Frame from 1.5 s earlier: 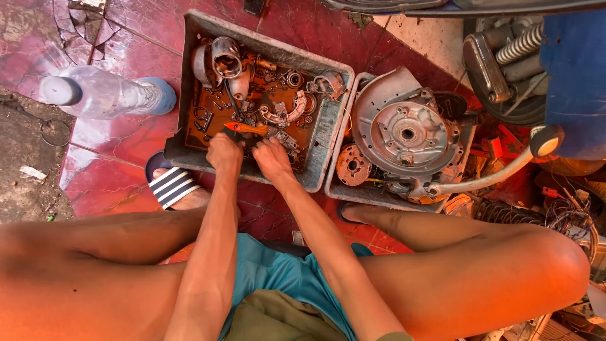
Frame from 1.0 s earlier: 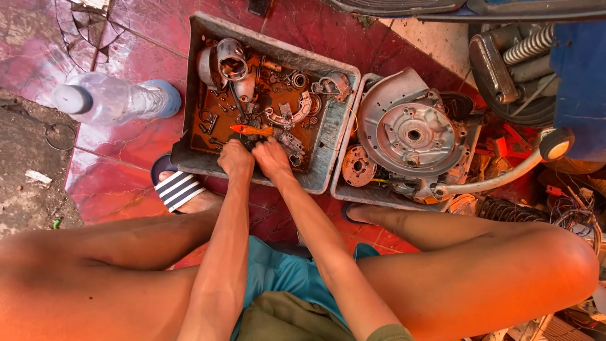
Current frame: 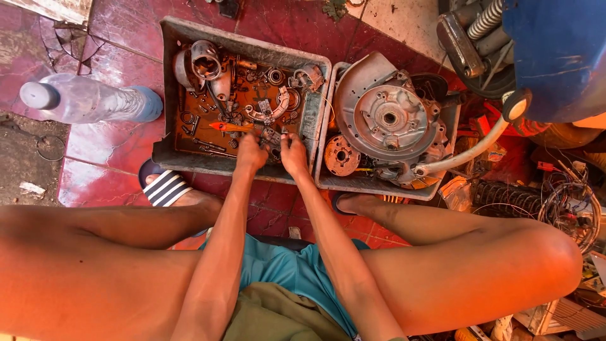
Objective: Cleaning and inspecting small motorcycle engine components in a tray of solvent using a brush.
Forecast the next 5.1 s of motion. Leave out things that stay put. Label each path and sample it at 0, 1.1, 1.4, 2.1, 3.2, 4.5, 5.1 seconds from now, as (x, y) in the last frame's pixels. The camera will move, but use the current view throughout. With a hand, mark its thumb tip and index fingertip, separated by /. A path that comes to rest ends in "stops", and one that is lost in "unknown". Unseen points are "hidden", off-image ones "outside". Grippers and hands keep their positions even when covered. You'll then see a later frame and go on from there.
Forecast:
grey metal carburetor body: (271, 140) (269, 139) (269, 141) (264, 132) (314, 103) (309, 112) (322, 105)
metal screw with spring: hidden hidden hidden (290, 130) (374, 36) (359, 95) (383, 77)
left hand: (267, 146)/(260, 134) (268, 152)/(251, 126) (274, 154)/(248, 129) (281, 134)/(245, 120) (336, 130)/(320, 67) (299, 103)/(293, 78) (285, 96)/(292, 72)
right hand: (286, 135)/(285, 137) (283, 137)/(281, 139) (283, 137)/(280, 141) (288, 127)/(285, 129) (373, 65)/(368, 33) (359, 94)/(348, 91) (385, 77)/(373, 67)

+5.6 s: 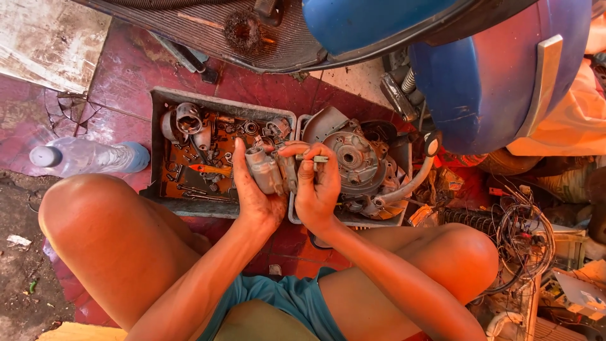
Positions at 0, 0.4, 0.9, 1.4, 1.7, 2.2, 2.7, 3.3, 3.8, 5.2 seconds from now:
grey metal carburetor body: (272, 170) (280, 177) (290, 195) (290, 198) (289, 201) (291, 202) (290, 202) (290, 203) (290, 202) (295, 200)
metal screw with spring: (314, 158) (324, 146) (311, 159) (308, 172) (304, 173) (307, 171) (308, 174) (306, 170) (322, 162) (319, 165)
left hand: (232, 145)/(266, 149) (245, 154)/(271, 155) (261, 178)/(283, 173) (262, 181)/(285, 175) (259, 179)/(285, 175) (261, 182)/(286, 177) (261, 180)/(285, 178) (260, 177)/(287, 176) (247, 173)/(287, 173) (318, 231)/(299, 158)
right hand: (308, 158)/(300, 161) (318, 157)/(334, 117) (304, 173)/(305, 145) (301, 174)/(300, 155) (308, 177)/(303, 156) (322, 164)/(310, 153) (321, 171)/(308, 160) (315, 169)/(303, 159) (340, 159)/(335, 142) (333, 157)/(327, 148)

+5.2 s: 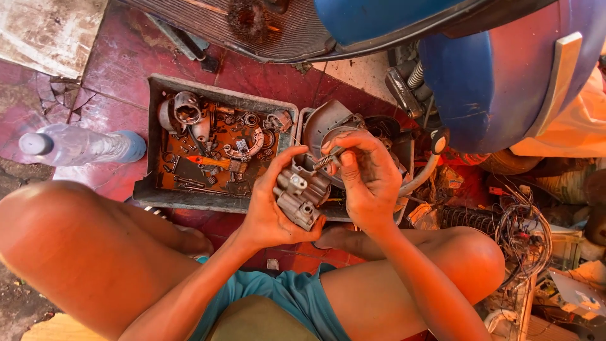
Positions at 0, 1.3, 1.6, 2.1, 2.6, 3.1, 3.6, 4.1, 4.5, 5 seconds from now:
grey metal carburetor body: (301, 193) (302, 203) (300, 203) (304, 206) (303, 207) (304, 207) (304, 208) (300, 206) (285, 196) (289, 207)
left hand: (323, 225)/(307, 150) (313, 236)/(310, 163) (311, 239)/(311, 168) (316, 245)/(317, 186) (313, 248)/(316, 181) (314, 249)/(317, 185) (317, 252)/(320, 182) (311, 240)/(313, 181) (307, 219)/(303, 148) (302, 234)/(309, 163)
right hand: (343, 151)/(337, 141) (316, 178)/(301, 178) (315, 176)/(300, 174) (316, 171)/(303, 176) (321, 175)/(307, 178) (319, 175)/(302, 174) (316, 183)/(303, 172) (305, 178)/(297, 173) (283, 201)/(272, 180) (307, 191)/(283, 190)

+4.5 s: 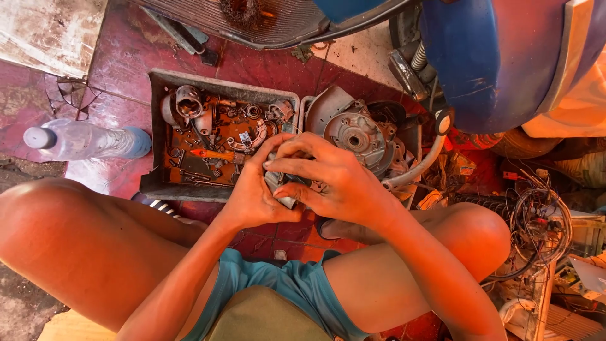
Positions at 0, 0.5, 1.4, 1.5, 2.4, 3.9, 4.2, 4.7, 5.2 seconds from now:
grey metal carburetor body: (282, 185) (287, 196) (296, 175) (296, 176) (291, 179) (285, 185) (284, 186) (285, 191) (288, 191)
metal screw with spring: hidden hidden hidden hidden (324, 134) (312, 165) (316, 164) (311, 173) hidden
left hand: (306, 209)/(300, 137) (301, 224)/(307, 152) (287, 146)/(273, 163) (285, 153)/(283, 170) (277, 155)/(299, 151) (275, 172)/(296, 162) (273, 173)/(291, 165) (279, 175)/(293, 173) (283, 174)/(296, 175)
right hand: (280, 189)/(268, 169) (304, 180)/(279, 178) (321, 145)/(307, 147) (322, 146)/(311, 147) (327, 136)/(323, 110) (317, 171)/(304, 155) (321, 171)/(303, 143) (319, 175)/(318, 173) (314, 182)/(309, 168)

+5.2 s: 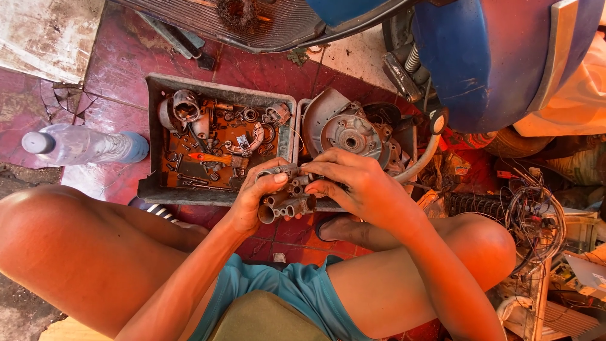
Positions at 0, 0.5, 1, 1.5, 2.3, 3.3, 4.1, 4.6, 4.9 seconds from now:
grey metal carburetor body: (287, 194) (279, 193) (278, 196) (271, 202) (256, 183) (229, 161) stops
left hand: (281, 178)/(295, 179) (271, 173)/(288, 180) (277, 177)/(285, 183) (255, 182)/(274, 180) (254, 158)/(254, 174) (217, 145)/(224, 139) (209, 148)/(225, 142) (210, 151)/(226, 147) (210, 152)/(227, 147)
right hand: (312, 185)/(307, 171) (307, 180)/(298, 170) (297, 187)/(292, 173) (266, 226)/(270, 176) (252, 202)/(252, 167) (227, 123)/(226, 117) (238, 135)/(238, 129) (234, 139)/(238, 138) (242, 143)/(240, 138)

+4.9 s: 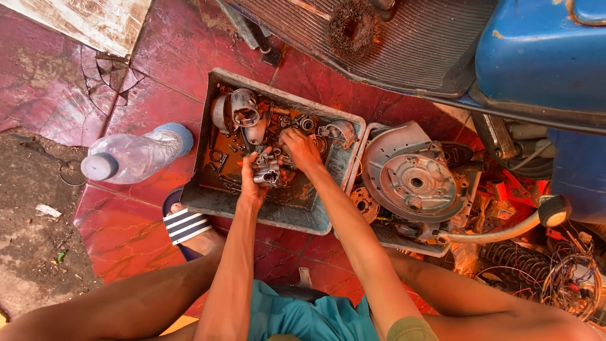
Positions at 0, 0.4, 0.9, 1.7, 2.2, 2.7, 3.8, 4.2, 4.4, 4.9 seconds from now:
grey metal carburetor body: (267, 169) (275, 165) (292, 182) (309, 208) (311, 218) (308, 213) (307, 212) (276, 204) (267, 196) (270, 187)
small round metal plug: hidden (288, 144) (355, 176) (354, 210) (347, 221) (342, 224) (327, 222) (290, 211) (277, 204) (275, 199)
left hand: (253, 153)/(268, 148) (262, 148)/(273, 147) (277, 148)/(283, 159) (305, 184)/(297, 182) (311, 185)/(305, 209) (306, 185)/(303, 204) (303, 184)/(303, 193) (264, 177)/(273, 178) (251, 177)/(258, 171) (258, 162)/(270, 169)
right hand: (283, 144)/(282, 139) (295, 153)/(288, 141) (365, 187)/(355, 166) (352, 222)/(355, 198) (349, 229)/(350, 211) (343, 234)/(343, 212) (345, 249)/(344, 199) (351, 249)/(352, 213) (346, 252)/(344, 220) (289, 241)/(294, 189)

